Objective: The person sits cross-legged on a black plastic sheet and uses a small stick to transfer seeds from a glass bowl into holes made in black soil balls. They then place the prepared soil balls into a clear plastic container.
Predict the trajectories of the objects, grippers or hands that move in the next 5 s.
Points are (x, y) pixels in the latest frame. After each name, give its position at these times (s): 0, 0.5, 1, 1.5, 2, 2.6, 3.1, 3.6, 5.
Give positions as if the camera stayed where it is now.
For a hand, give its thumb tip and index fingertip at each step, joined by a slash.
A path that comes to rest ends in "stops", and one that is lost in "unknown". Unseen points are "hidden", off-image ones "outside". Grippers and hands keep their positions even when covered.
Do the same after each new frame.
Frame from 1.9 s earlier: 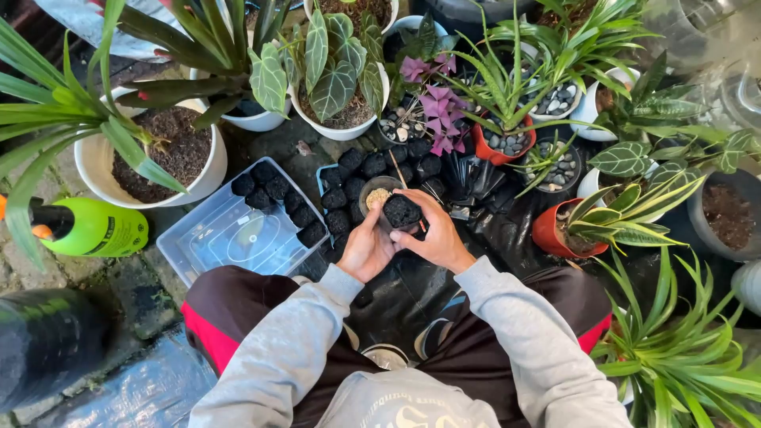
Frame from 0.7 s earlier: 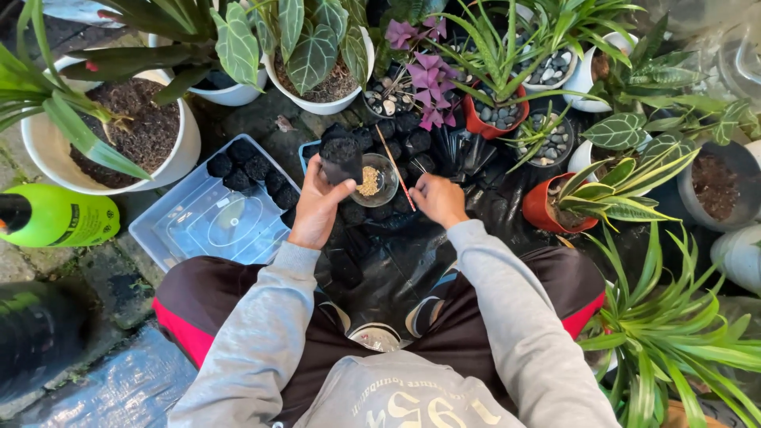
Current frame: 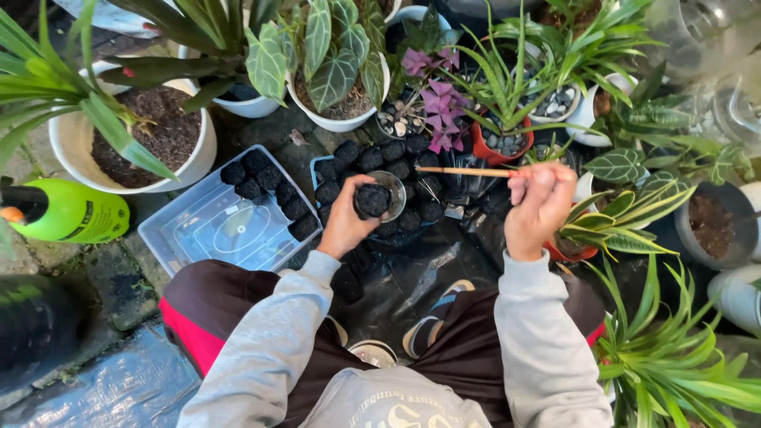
small black soil-filled seedling bag: (372, 200) (378, 206) (380, 208) (383, 211) (383, 211) (383, 211) (382, 211) (378, 203) (356, 191)
wooden chopstick with red end: (470, 171) (442, 194) (422, 203) (423, 206) (425, 207) (430, 208) (428, 209) (468, 159) (396, 178)
metal tweezers: (429, 190) (429, 190) (429, 190) (429, 190) (429, 190) (429, 190) (429, 190) (429, 190) (432, 168)
left hand: (385, 219)/(373, 178) (392, 224)/(383, 187) (393, 226)/(386, 188) (396, 228)/(389, 189) (396, 229)/(390, 190) (396, 229)/(389, 190) (396, 229)/(389, 191) (392, 224)/(383, 185) (374, 207)/(356, 168)
right hand: (552, 169)/(536, 169) (478, 203)/(467, 201) (462, 208)/(454, 206) (452, 205)/(445, 205) (450, 205)/(443, 207) (449, 205)/(441, 205) (448, 205)/(440, 206) (552, 166)/(538, 167) (442, 178)/(442, 175)

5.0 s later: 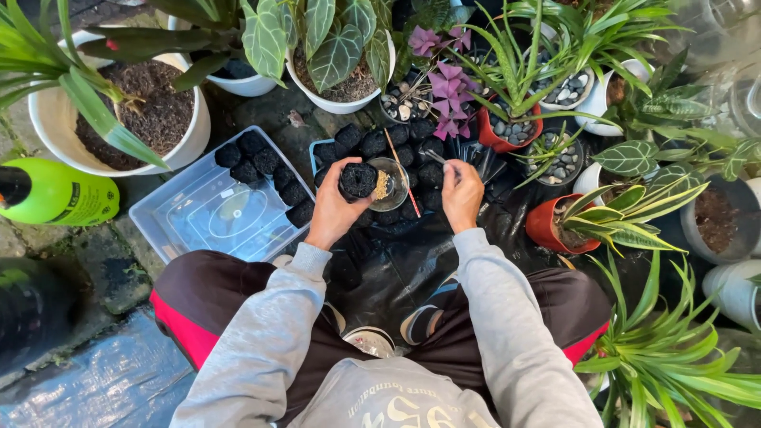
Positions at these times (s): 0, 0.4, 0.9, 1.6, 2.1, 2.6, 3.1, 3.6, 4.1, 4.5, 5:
metal tweezers: (438, 158) (397, 186) stops
right hand: (447, 168)/(447, 165) (404, 186)/(407, 186) (400, 189)/(403, 185) (400, 187)/(405, 187) (399, 188)/(404, 187) (401, 188)/(405, 187) stops

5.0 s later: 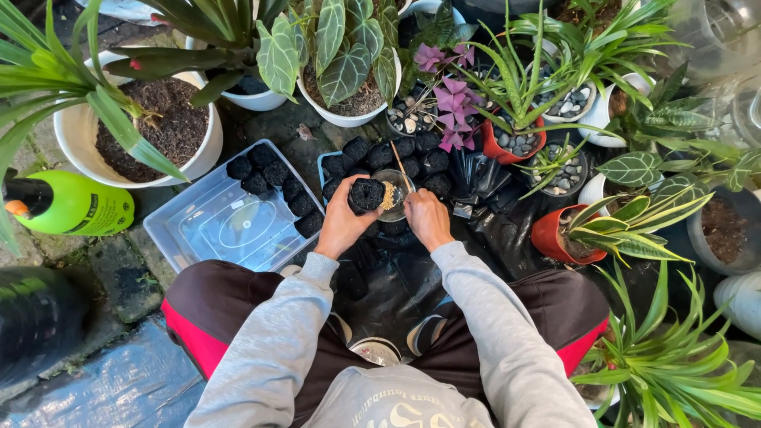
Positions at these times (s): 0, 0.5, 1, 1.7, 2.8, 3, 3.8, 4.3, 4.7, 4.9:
small black soil-filled seedling bag: (366, 195) (367, 195) (377, 198) (388, 208) stops
metal tweezers: (401, 200) (401, 200) (429, 186) (407, 214) (403, 212) (403, 211) (406, 212) (407, 214) (431, 194) (438, 197)
left hand: (382, 212)/(367, 175) (382, 212)/(368, 175) (391, 218)/(380, 178) (401, 230)/(395, 190) (402, 230)/(395, 187) (404, 230)/(397, 189) (400, 220)/(398, 191) (399, 216)/(397, 190) (405, 234)/(398, 189) (405, 233)/(396, 189)
right hand: (406, 205)/(411, 204) (406, 205)/(411, 205) (440, 191)/(439, 192) (415, 218)/(414, 217) (412, 217)/(415, 213) (414, 213)/(416, 210) (416, 215)/(415, 210) (415, 216)/(414, 212) (443, 199)/(443, 191) (464, 188)/(457, 189)

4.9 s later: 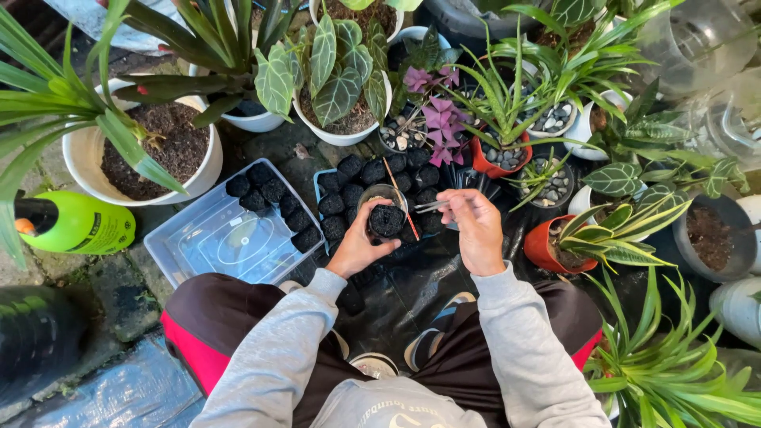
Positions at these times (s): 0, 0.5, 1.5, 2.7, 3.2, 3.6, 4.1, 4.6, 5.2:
right hand: (455, 196)/(449, 198) (403, 244)/(397, 222) (396, 256)/(397, 217) (388, 263)/(384, 225) (388, 259)/(389, 219) (388, 262)/(387, 223) (388, 261)/(388, 221) (394, 256)/(396, 218) (391, 261)/(389, 225)

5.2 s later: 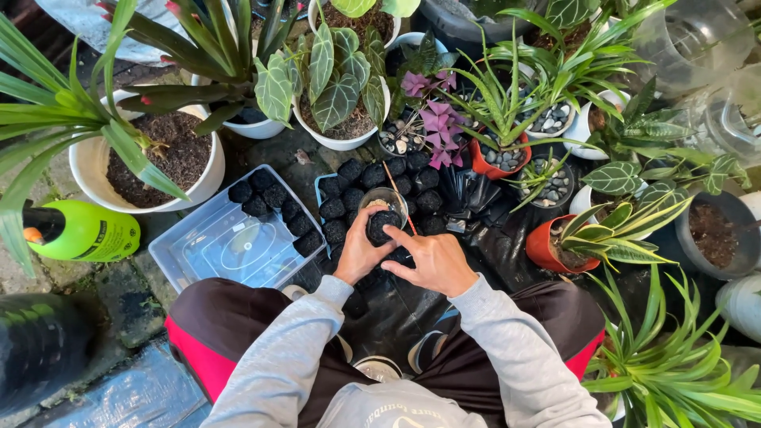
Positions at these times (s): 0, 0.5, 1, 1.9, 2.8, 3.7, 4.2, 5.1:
small black soil-filled seedling bag: (384, 228) (391, 233) (393, 235) (265, 228) (268, 223) (273, 217) stops
left hand: (398, 245)/(387, 209) (401, 250)/(395, 211) (402, 253)/(394, 211) (286, 230)/(255, 229) (276, 235)/(255, 228) (346, 189)/(389, 189) (355, 190)/(359, 179) (370, 208)/(372, 204)
right hand: (390, 265)/(387, 229) (386, 268)/(384, 229) (393, 257)/(394, 231) (416, 229)/(419, 220) (422, 235)/(422, 227) (388, 227)/(387, 232) (430, 196)/(423, 190) (429, 207)/(430, 198)

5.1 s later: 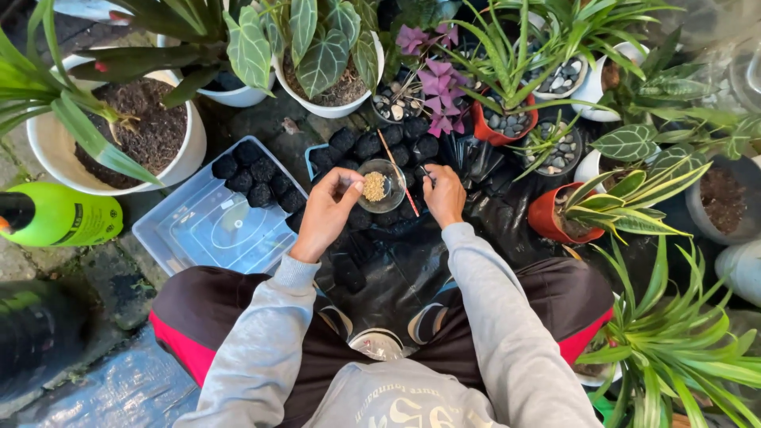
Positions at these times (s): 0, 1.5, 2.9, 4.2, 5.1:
empty flat black seedling bag: (348, 272) (358, 274) (406, 207) hidden hidden
left hand: (360, 185)/(362, 181) (357, 185)/(358, 178) (384, 217)/(391, 193) (327, 136)/(325, 137) (381, 177)/(392, 197)
right hand: (425, 180)/(426, 170) (357, 280)/(364, 280) (435, 185)/(432, 175) (440, 201)/(442, 193) (391, 222)/(403, 173)

